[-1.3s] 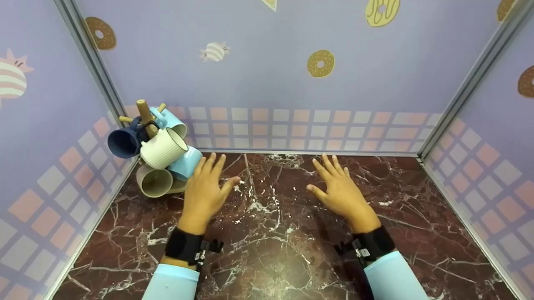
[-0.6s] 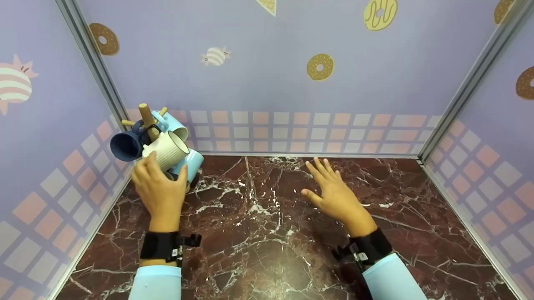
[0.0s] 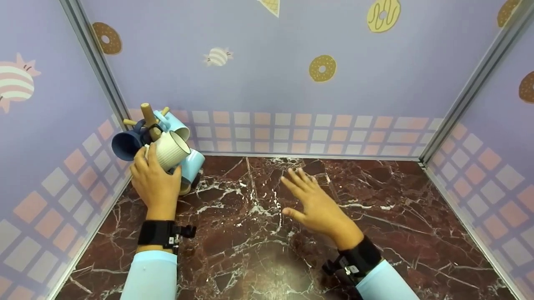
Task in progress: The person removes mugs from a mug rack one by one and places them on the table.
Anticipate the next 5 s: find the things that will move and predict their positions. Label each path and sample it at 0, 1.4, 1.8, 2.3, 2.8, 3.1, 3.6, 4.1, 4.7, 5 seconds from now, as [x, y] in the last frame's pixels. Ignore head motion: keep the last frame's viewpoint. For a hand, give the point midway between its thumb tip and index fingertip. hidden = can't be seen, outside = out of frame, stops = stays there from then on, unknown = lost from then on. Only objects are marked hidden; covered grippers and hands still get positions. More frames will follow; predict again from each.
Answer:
white ribbed mug with black rim: [170, 150] [176, 145] [178, 146] [194, 142] [243, 151] [261, 169] [281, 192] [282, 205] [283, 207] [284, 202]
left hand: [164, 151] [169, 145] [172, 145] [193, 141] [239, 153] [256, 168] [273, 188] [275, 198] [275, 199] [275, 192]
right hand: [279, 190] [267, 202] [268, 200] [276, 193] [291, 179] [296, 174] [300, 170] [300, 187] [304, 194] [307, 191]

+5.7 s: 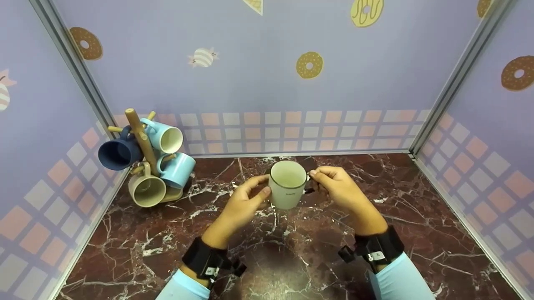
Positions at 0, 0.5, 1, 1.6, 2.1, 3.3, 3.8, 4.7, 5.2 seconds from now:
white ribbed mug with black rim: [287, 184] [305, 167] [339, 151] [377, 158] [394, 163] [394, 171] stops
left hand: [268, 179] [280, 181] [286, 193] [293, 202] [298, 208] [302, 215] unknown
right hand: [309, 176] [329, 163] [357, 154] [390, 160] [402, 167] [403, 176] [405, 176] [392, 149] [354, 141]

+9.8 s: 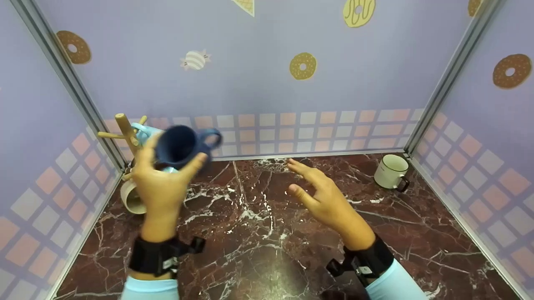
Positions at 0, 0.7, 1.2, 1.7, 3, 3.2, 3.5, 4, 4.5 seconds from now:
dark blue mug: [182, 146] [241, 174] [262, 188] [265, 190] [300, 167] [310, 164] [325, 161] [349, 164] [358, 170]
left hand: [183, 141] [242, 169] [264, 184] [267, 186] [280, 189] [288, 198] [295, 205] [300, 213] [303, 216]
right hand: [286, 173] [289, 170] [287, 186] [288, 196] [318, 170] [324, 167] [338, 165] [360, 167] [368, 172]

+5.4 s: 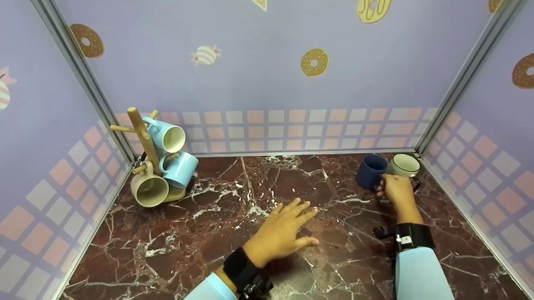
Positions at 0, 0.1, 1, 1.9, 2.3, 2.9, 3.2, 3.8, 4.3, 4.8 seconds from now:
left hand: [315, 222] [315, 223] [311, 219] [281, 188] [243, 166] [182, 136] [158, 125] [131, 104] [135, 112] [135, 112]
right hand: [378, 176] [378, 176] [388, 160] [350, 155] [324, 161] [299, 172] [288, 180] [274, 197] [273, 198] [267, 201]

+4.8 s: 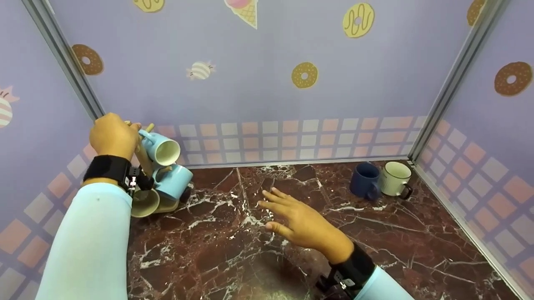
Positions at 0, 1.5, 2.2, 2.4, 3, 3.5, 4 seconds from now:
wooden mug rack: [143, 159] [131, 156] [132, 157] [131, 157] [131, 153] [138, 146] hidden

